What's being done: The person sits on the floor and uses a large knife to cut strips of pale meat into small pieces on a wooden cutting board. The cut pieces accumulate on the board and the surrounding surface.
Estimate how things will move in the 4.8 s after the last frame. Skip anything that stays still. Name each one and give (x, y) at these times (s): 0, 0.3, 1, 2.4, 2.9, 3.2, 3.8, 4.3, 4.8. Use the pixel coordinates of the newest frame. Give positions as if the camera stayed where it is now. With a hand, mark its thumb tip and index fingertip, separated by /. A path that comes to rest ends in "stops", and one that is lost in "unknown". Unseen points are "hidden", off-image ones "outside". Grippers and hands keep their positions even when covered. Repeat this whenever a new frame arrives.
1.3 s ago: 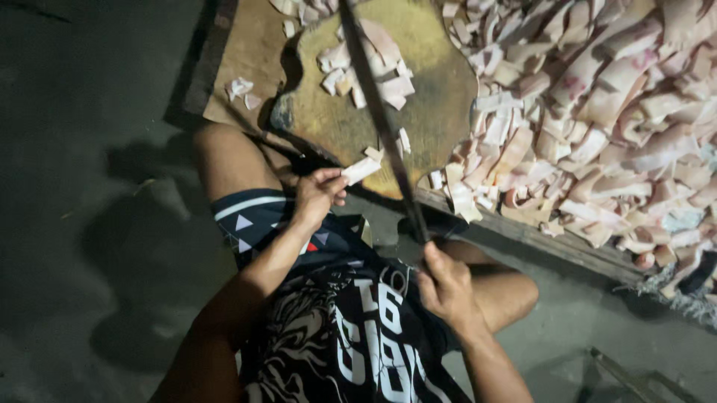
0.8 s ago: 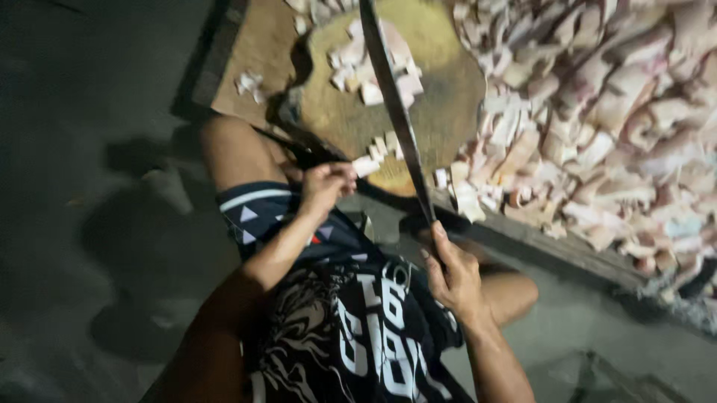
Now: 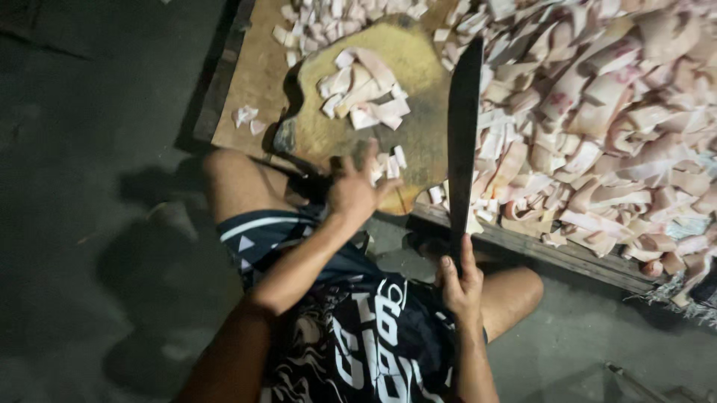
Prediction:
large machete-like knife: (463, 151) (484, 173) (453, 185) (415, 171) (412, 165) (420, 165) (398, 173) (406, 159) (425, 155)
bunch of small meat pieces: (389, 163) (412, 152) hidden hidden hidden hidden hidden hidden hidden
long pale meat strip: hidden hidden (374, 106) (365, 188) (375, 185) stops
left hand: (393, 184)/(370, 143) (413, 153)/(413, 139) (385, 75)/(401, 63) (350, 186)/(353, 179) (353, 194)/(354, 183) (350, 200)/(351, 190) (352, 202)/(351, 193) (353, 200)/(354, 193) (355, 196)/(358, 190)
right hand: (444, 263)/(467, 236) (452, 265)/(476, 241) (444, 260)/(462, 233) (432, 268)/(440, 236) (434, 266)/(442, 234) (437, 280)/(445, 254) (428, 276)/(431, 245) (437, 284)/(441, 256) (442, 285)/(454, 255)

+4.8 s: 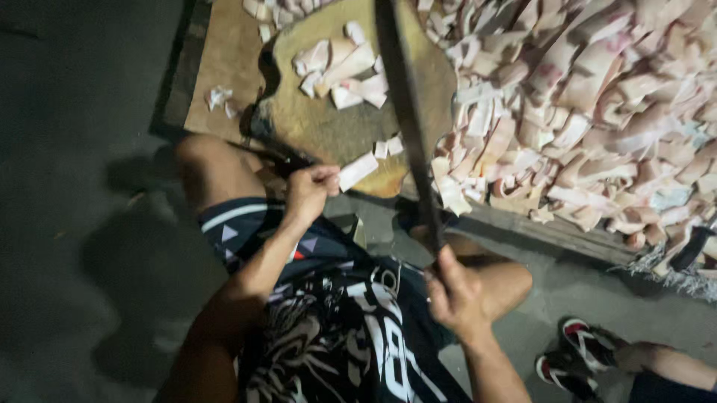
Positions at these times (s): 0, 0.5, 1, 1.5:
large machete-like knife: (410, 134) (406, 124) (370, 145) (371, 145)
long pale meat strip: (356, 171) (365, 170) (357, 176) (366, 160)
right hand: (428, 271)/(441, 241) (433, 264)/(443, 235) (416, 262)/(418, 234) (405, 243)/(410, 212)

